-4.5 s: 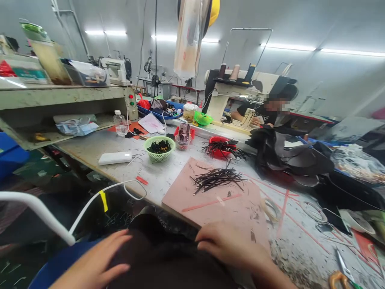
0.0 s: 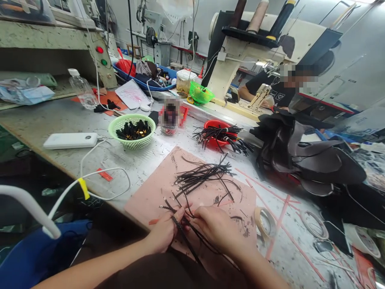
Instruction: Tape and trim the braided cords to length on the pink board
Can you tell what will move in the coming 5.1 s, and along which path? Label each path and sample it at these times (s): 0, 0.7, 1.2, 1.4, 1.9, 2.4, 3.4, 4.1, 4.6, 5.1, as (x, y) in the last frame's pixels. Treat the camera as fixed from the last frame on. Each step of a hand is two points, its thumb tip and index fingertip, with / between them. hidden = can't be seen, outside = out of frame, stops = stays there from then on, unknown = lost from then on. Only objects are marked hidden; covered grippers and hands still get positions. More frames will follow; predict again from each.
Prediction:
bunch of short black cords: (203, 175) (203, 175) (203, 175) (203, 175) (184, 226) hidden (179, 220) (179, 223) (182, 223) (183, 225)
left hand: (191, 209)/(193, 206) (188, 211)/(185, 216) (184, 209)/(184, 216) (184, 210)/(185, 212) (181, 209)/(180, 214) unknown
right hand: (194, 218)/(195, 223) (194, 193)/(190, 184) (197, 194)/(186, 189) (193, 207)/(181, 197) (195, 197)/(190, 192) (204, 180)/(203, 181) (186, 220)/(180, 210) (201, 165)/(200, 166) (194, 198)/(188, 199) (205, 181)/(200, 180)

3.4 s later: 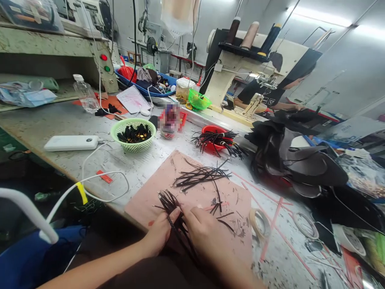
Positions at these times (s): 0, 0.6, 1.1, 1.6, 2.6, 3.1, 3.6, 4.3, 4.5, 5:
bunch of short black cords: (179, 221) (178, 223) (182, 223) (182, 225) (184, 228) (184, 224) (185, 218) (185, 209) (184, 206) (196, 181)
left hand: (182, 208)/(185, 210) (180, 207)/(179, 214) unknown
right hand: (186, 219)/(180, 210) (200, 168)/(199, 169) (193, 199)/(187, 200) (203, 183)/(198, 182) (198, 218)/(189, 219) (196, 181)/(193, 182) (192, 176)/(187, 174) (195, 230)/(188, 218) (195, 220)/(185, 215) (209, 183)/(204, 173)

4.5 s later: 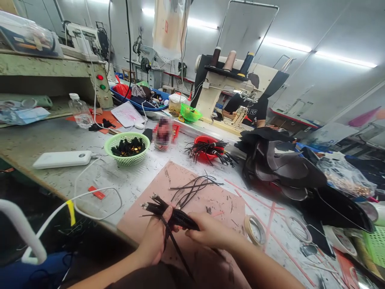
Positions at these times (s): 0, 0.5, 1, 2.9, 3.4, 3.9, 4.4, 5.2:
bunch of short black cords: (179, 218) (192, 192) (185, 183) (193, 178) stops
black braided cord: (179, 253) (177, 255) (172, 250) hidden (186, 225) (185, 228) (188, 218) (222, 221)
roll of masking tape: (255, 230) (255, 230) (255, 230) (255, 230) (255, 230) (255, 230) (259, 225) (247, 270)
left hand: (173, 205)/(175, 209) (172, 215)/(178, 224) (166, 220)/(167, 230) unknown
right hand: (191, 233)/(181, 228) (205, 194)/(199, 183) (187, 184)/(184, 175) (211, 227)/(211, 212) (215, 231)/(215, 216) (213, 233)/(214, 219) (246, 230)/(243, 220) (222, 250)/(223, 241)

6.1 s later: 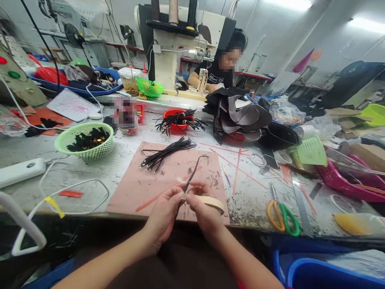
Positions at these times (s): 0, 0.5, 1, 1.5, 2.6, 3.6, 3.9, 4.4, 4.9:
black braided cord: (192, 174) (192, 176) (187, 176) (193, 176) (198, 195) (194, 170) (189, 169) stops
roll of masking tape: (209, 204) (208, 204) (209, 203) (208, 204) (209, 201) (224, 166) (219, 167) (221, 170) (221, 170)
scissors with orange and green handles: (280, 213) (280, 213) (280, 213) (280, 213) (280, 213) (280, 213) (280, 213) (276, 206) (203, 207)
left hand: (186, 193)/(182, 199) (183, 195)/(182, 199) (184, 194)/(176, 199) (185, 198)/(173, 199) (184, 200)/(183, 205) (185, 192)/(178, 201) (188, 193)/(180, 198) (182, 197)/(178, 201) (181, 195)/(175, 200)
right hand: (188, 196)/(191, 188) (185, 196)/(190, 194) (185, 199)/(186, 197) (184, 200)/(182, 200) (184, 196)/(184, 199) (210, 173)/(207, 168) (215, 164)/(217, 165) (278, 219)/(287, 208) (195, 215)/(194, 192)

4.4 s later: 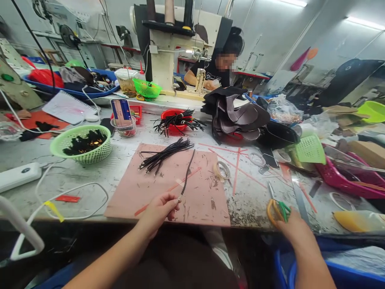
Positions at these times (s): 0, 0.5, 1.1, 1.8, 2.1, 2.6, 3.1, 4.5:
black braided cord: (188, 171) (186, 172) (183, 174) (183, 173) (181, 174) (182, 172) (175, 156) (181, 150)
roll of masking tape: (222, 170) (222, 170) (222, 170) (222, 170) (222, 170) (222, 170) (219, 172) (223, 210)
scissors with orange and green handles: (277, 206) (203, 211) (200, 230) (195, 226) (231, 204) (265, 210) (270, 210) (270, 210)
left hand: (182, 201)/(177, 204) (180, 198)/(175, 204) (170, 200)/(168, 207) (166, 199)/(165, 205) (152, 196)/(153, 197) (156, 204)/(162, 207) (152, 174)/(154, 174) (189, 198)/(181, 192)
right hand: (279, 220)/(288, 209) (195, 219)/(194, 195) (195, 241)/(188, 227) (190, 235)/(185, 231) (225, 204)/(221, 198) (261, 209)/(269, 204) (225, 182)/(224, 177) (189, 197)/(190, 196)

